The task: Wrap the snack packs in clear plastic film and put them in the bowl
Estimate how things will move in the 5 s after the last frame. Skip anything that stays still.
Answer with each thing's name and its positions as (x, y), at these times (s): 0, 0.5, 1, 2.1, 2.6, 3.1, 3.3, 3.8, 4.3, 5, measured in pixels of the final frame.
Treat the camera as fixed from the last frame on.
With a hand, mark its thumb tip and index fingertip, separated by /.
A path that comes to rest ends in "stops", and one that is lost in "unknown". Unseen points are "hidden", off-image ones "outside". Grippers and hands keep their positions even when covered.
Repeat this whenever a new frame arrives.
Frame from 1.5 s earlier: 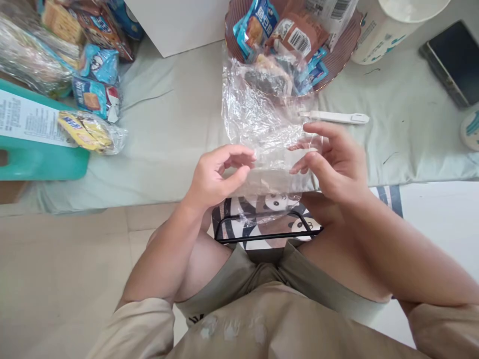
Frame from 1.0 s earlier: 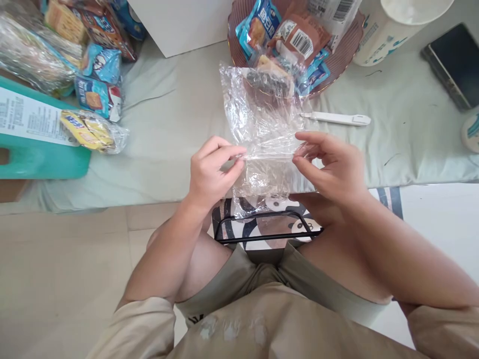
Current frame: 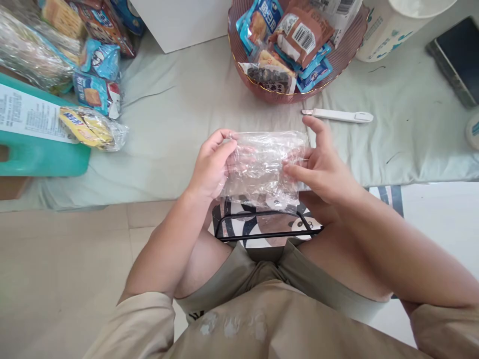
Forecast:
clear plastic film sheet: (263, 168) (271, 151) (273, 150) (271, 169) (267, 161) (269, 165) (271, 170) (279, 161) (278, 152) (283, 165)
left hand: (238, 142)/(237, 139) (254, 161)/(248, 152) (256, 156)/(251, 150) (251, 167)/(249, 153) (248, 152)/(252, 132) (270, 166)/(272, 147) (276, 168)/(275, 150) (278, 170)/(272, 151) (259, 144)/(262, 149) (279, 177)/(273, 166)
right hand: (280, 168)/(297, 121) (293, 147)/(289, 145) (283, 152)/(284, 156) (293, 156)/(290, 146) (270, 178)/(276, 186) (276, 165)/(276, 151) (275, 166)/(284, 164) (278, 160)/(284, 158) (282, 168)/(283, 140) (277, 161)/(283, 155)

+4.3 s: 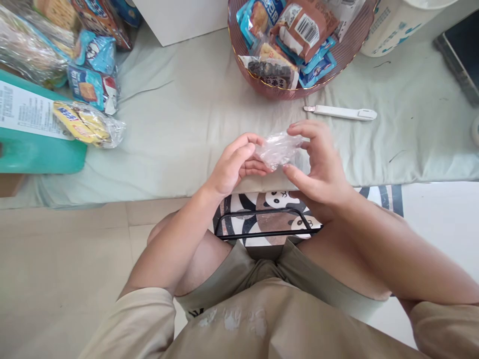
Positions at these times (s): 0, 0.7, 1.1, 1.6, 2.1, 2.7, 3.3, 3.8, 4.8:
clear plastic film sheet: (279, 150) (284, 163) (283, 155) (282, 158) (280, 162) (287, 147) (283, 135) (273, 131) hidden
left hand: (260, 141)/(262, 147) (280, 175)/(274, 165) (278, 161)/(266, 166) (285, 169)/(271, 165) (285, 167)/(272, 166) (279, 149)/(262, 137) (272, 132)/(253, 113) (275, 134)/(258, 116) outside
right hand: (283, 166)/(285, 137) (278, 159)/(285, 153) (304, 141)/(299, 142) (278, 166)/(273, 165) (276, 166)/(284, 144) (286, 149)/(294, 142) (280, 149)/(289, 152) (282, 119)/(283, 133) (469, 37)/(441, 62)

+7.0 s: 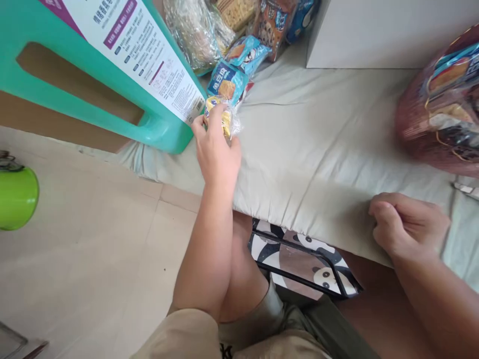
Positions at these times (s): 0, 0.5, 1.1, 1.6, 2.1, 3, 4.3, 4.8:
clear plastic film sheet: (232, 122) (368, 141) outside (447, 195) (427, 225) (454, 190) (447, 179) (416, 199)
yellow snack packs: (219, 117) (358, 141) outside (464, 198) (444, 226) (456, 187) (438, 180) (415, 201)
white utility knife: (467, 187) (467, 187) (467, 187) outside (465, 223) outside (478, 209) outside
left hand: (233, 144)/(227, 108) (339, 162)/(332, 126) outside/(461, 177) (440, 193)/(409, 170) (424, 237)/(438, 174) (443, 211)/(416, 162) (420, 183)/(373, 165) (398, 208)/(388, 169)
right hand: (373, 199)/(373, 221) (385, 193)/(389, 193) outside outside (421, 232)/(418, 208) outside/(470, 237) (466, 215)/(445, 202) outside

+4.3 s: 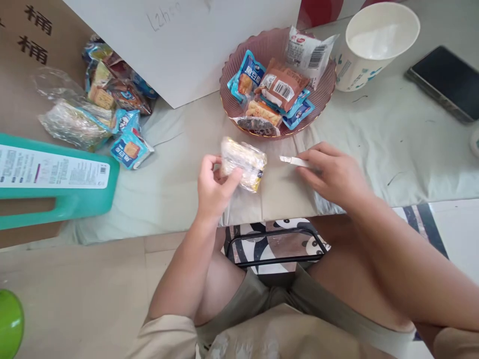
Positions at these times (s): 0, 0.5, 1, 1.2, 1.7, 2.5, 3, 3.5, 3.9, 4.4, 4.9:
clear plastic film sheet: (242, 164) (254, 177) (251, 178) (250, 175) (273, 171) (265, 177) (243, 173) (248, 164) (254, 165) (256, 167) (254, 171)
yellow snack packs: (244, 165) (256, 178) (273, 182) (278, 179) (272, 173) (271, 178) (263, 177) (267, 176) (263, 179) (262, 184) (262, 184)
white utility knife: (301, 163) (321, 147) (332, 155) stops
left hand: (242, 169)/(223, 167) (260, 185)/(241, 162) (240, 173)/(237, 170) (227, 170)/(222, 167) (235, 176)/(234, 161) (235, 161)/(231, 170) (213, 150)/(213, 157) (250, 179)/(251, 181) (244, 199)/(237, 204) (240, 209)/(231, 216) (238, 215)/(228, 221)
right hand: (301, 168)/(295, 163) (318, 150)/(315, 139) (286, 179)/(271, 169) (310, 165)/(302, 172) (324, 158)/(309, 154) (312, 154)/(305, 159) (286, 173)/(269, 164) (287, 171)/(274, 160) (289, 166)/(282, 159) (311, 156)/(303, 158) (307, 156)/(294, 160)

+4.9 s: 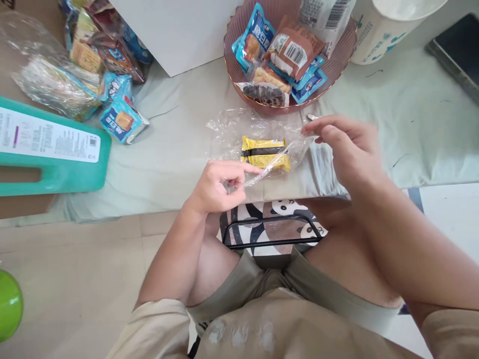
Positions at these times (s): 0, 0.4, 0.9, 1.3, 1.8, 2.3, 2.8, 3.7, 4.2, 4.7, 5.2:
clear plastic film sheet: (258, 143) (260, 143) (279, 154) (276, 147) (265, 153) (260, 153) (262, 166) (257, 160) (268, 165) stops
yellow snack packs: (265, 155) (265, 155) (265, 155) (265, 155) (265, 155) (265, 155) (265, 163) (300, 135) (318, 73) (323, 61) (311, 68)
left hand: (240, 190)/(229, 196) (239, 191)/(227, 197) (236, 192)/(224, 198) (240, 168)/(245, 160) (222, 153)/(214, 150) (211, 139)/(209, 148) (224, 140)/(214, 125) (219, 155)/(205, 123) (218, 159)/(208, 125) stops
right hand: (316, 126)/(301, 133) (311, 131)/(301, 131) (319, 127)/(319, 108) (285, 180)/(282, 179) (284, 210)/(274, 217) unknown

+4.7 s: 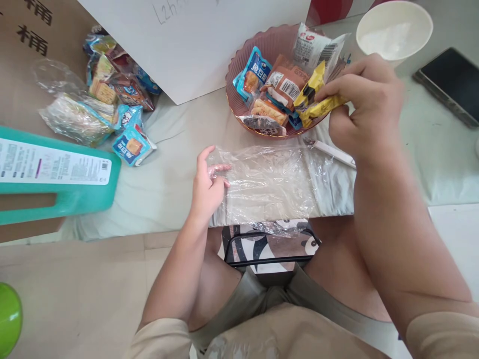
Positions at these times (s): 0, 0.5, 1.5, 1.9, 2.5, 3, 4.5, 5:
clear plastic film sheet: (269, 184) (270, 185) (268, 192) (265, 194) (268, 197) (258, 187) (250, 190) (254, 184)
yellow snack packs: (317, 98) (306, 102) (311, 104) stops
left hand: (222, 180)/(213, 150) (222, 179)/(214, 149) (214, 187)/(213, 164) (202, 180)/(198, 169) (215, 188)/(207, 169) (207, 174)/(195, 167) (194, 174)/(184, 166) (195, 173)/(187, 166)
right hand: (341, 103)/(311, 97) (329, 108)/(310, 101) (262, 207)/(249, 187) (263, 205)/(252, 183) (299, 179)/(294, 173) (271, 225)/(260, 219) (281, 223)/(283, 224) (267, 222)/(271, 221)

